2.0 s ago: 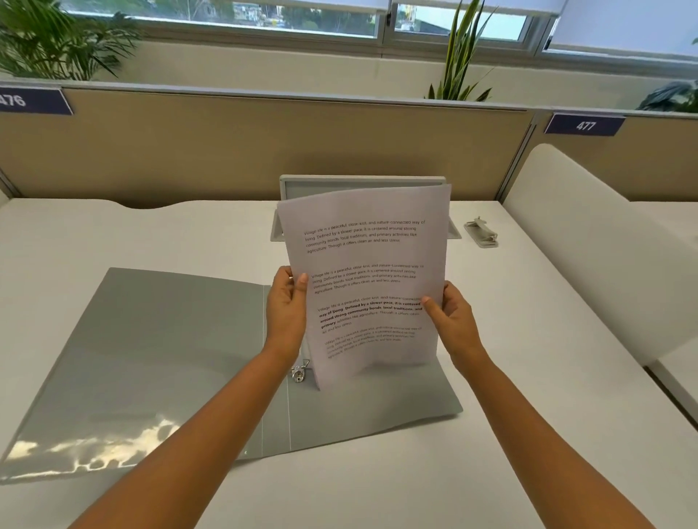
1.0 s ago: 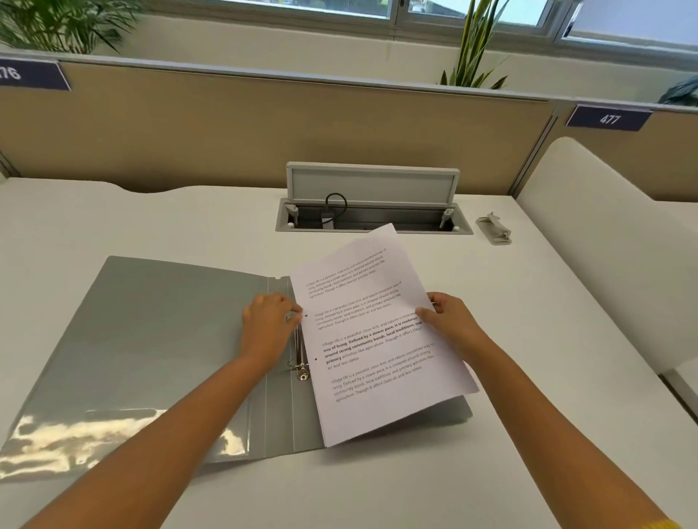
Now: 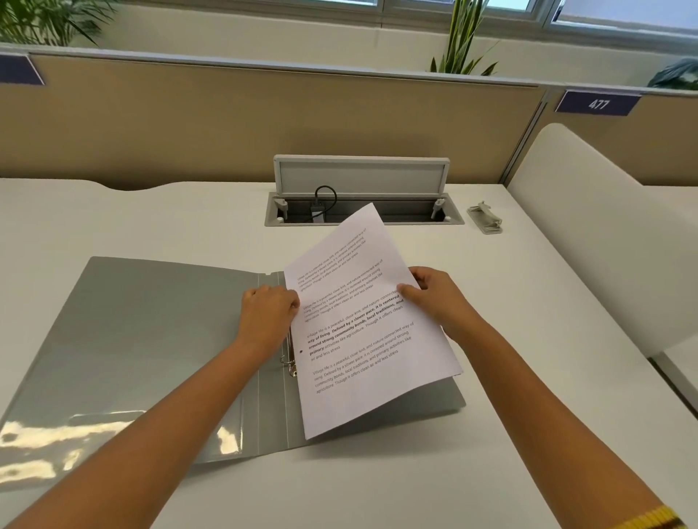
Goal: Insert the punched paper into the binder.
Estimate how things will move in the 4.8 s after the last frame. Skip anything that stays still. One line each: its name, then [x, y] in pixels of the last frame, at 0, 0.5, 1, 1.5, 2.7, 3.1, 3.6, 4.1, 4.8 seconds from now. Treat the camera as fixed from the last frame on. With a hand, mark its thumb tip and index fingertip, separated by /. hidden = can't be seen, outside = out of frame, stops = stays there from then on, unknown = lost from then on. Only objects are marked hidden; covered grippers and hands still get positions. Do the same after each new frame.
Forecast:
grey ring binder: [221, 364] [221, 364] [221, 364] [221, 364] [221, 364] [246, 367] [246, 367] [240, 365] [240, 365]
punched printed paper sheets: [363, 322] [367, 331] [367, 337] [366, 341] [360, 347] [360, 346] [359, 345] [352, 346] [351, 351]
left hand: [290, 300]/[293, 305] [287, 309]/[291, 311] [309, 341]/[292, 357] [300, 354]/[299, 356] [280, 379]/[278, 347] [278, 386]/[280, 349] [287, 383]/[285, 354] [324, 410]/[314, 365] [344, 344]/[345, 340]
right hand: [400, 285]/[393, 275] [411, 303]/[406, 297] [409, 310]/[405, 302] [407, 313]/[406, 306] [299, 378]/[315, 337] [290, 385]/[310, 358] [292, 381]/[310, 355] [375, 377]/[419, 344] [388, 355]/[404, 335]

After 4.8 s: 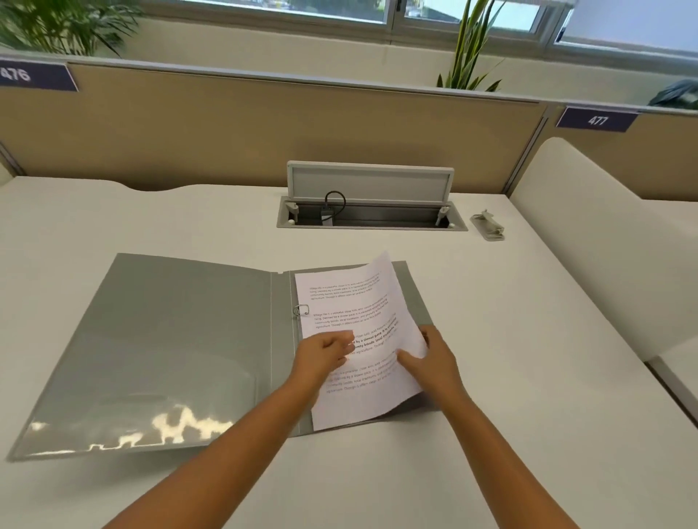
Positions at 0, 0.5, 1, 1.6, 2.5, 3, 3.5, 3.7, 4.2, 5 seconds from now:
punched printed paper sheets: [358, 344] [345, 344] [358, 348] [323, 346] [289, 354] [273, 357] [288, 350] [298, 346] [303, 350] [286, 345]
left hand: [352, 337]/[352, 333] [364, 312]/[368, 314] [355, 326]/[362, 326] [211, 340]/[216, 345] [265, 322]/[262, 307] [353, 322]/[358, 318] [326, 328]/[333, 334] [273, 326]/[282, 330] [165, 348]/[171, 355] [159, 388]/[172, 370]
right hand: [393, 348]/[409, 331] [361, 356]/[365, 328] [388, 342]/[382, 332] [422, 362]/[415, 345] [384, 356]/[373, 317] [343, 354]/[355, 317] [370, 349]/[382, 321] [401, 359]/[395, 339] [420, 358]/[411, 357] [394, 314]/[399, 293]

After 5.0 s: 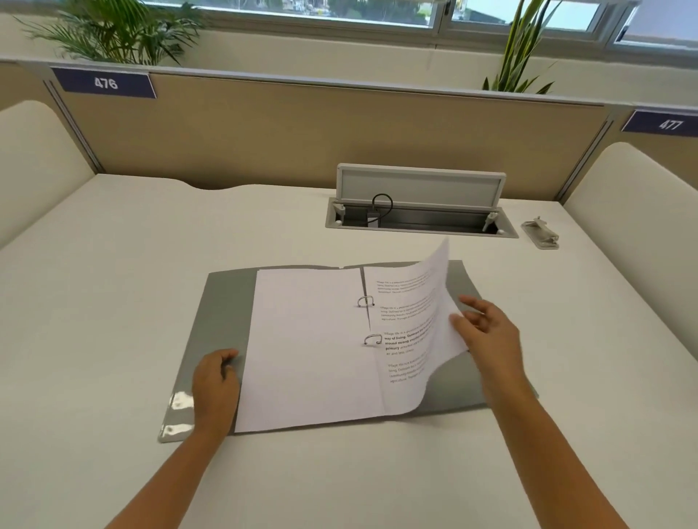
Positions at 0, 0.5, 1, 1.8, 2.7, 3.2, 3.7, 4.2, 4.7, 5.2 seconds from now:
punched printed paper sheets: [344, 340] [324, 341] [324, 348] [350, 334] [381, 336] [389, 337] [379, 329] [387, 333] [422, 327] [435, 329]
left hand: [222, 372]/[233, 356] [244, 363]/[245, 357] [258, 360]/[268, 375] [264, 368]/[266, 378] [276, 338]/[279, 358] [283, 345]/[289, 353] [271, 346]/[276, 353] [280, 331]/[290, 337] [338, 353]/[343, 348] [319, 366]/[325, 359]
right hand: [452, 317]/[458, 296] [292, 343]/[291, 319] [258, 406]/[277, 368] [450, 331]/[456, 310] [320, 402]/[328, 363] [318, 377]/[322, 356] [496, 349]/[503, 341] [417, 360]/[455, 320] [421, 326]/[435, 305] [517, 365]/[534, 356]

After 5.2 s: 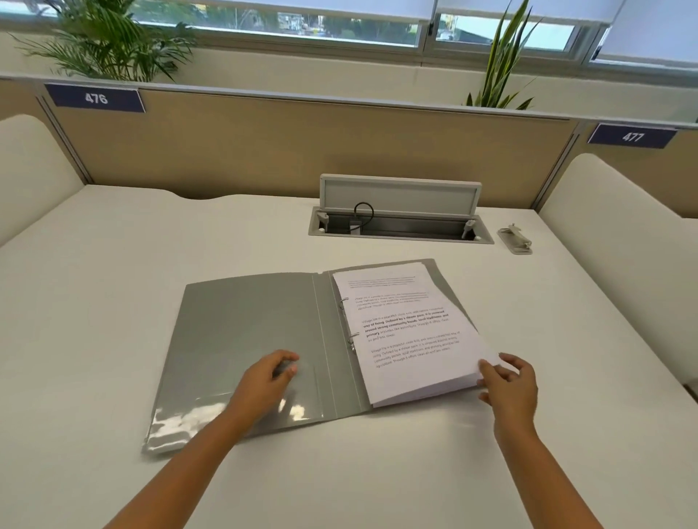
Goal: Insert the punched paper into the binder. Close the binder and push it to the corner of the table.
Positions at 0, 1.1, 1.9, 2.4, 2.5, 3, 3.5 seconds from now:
grey ring binder: [318, 349] [318, 349] [322, 340] [352, 326] [372, 325] [387, 337] [337, 285]
punched printed paper sheets: [409, 330] [410, 330] [406, 333] [390, 340] [393, 340] hidden hidden
left hand: [293, 365]/[300, 359] [232, 381]/[233, 365] unknown
right hand: [483, 361]/[499, 353] [349, 334]/[352, 312] [464, 345]/[490, 338] [447, 360]/[460, 346] [445, 361]/[457, 347] [457, 350]/[452, 366] [404, 332]/[405, 313]

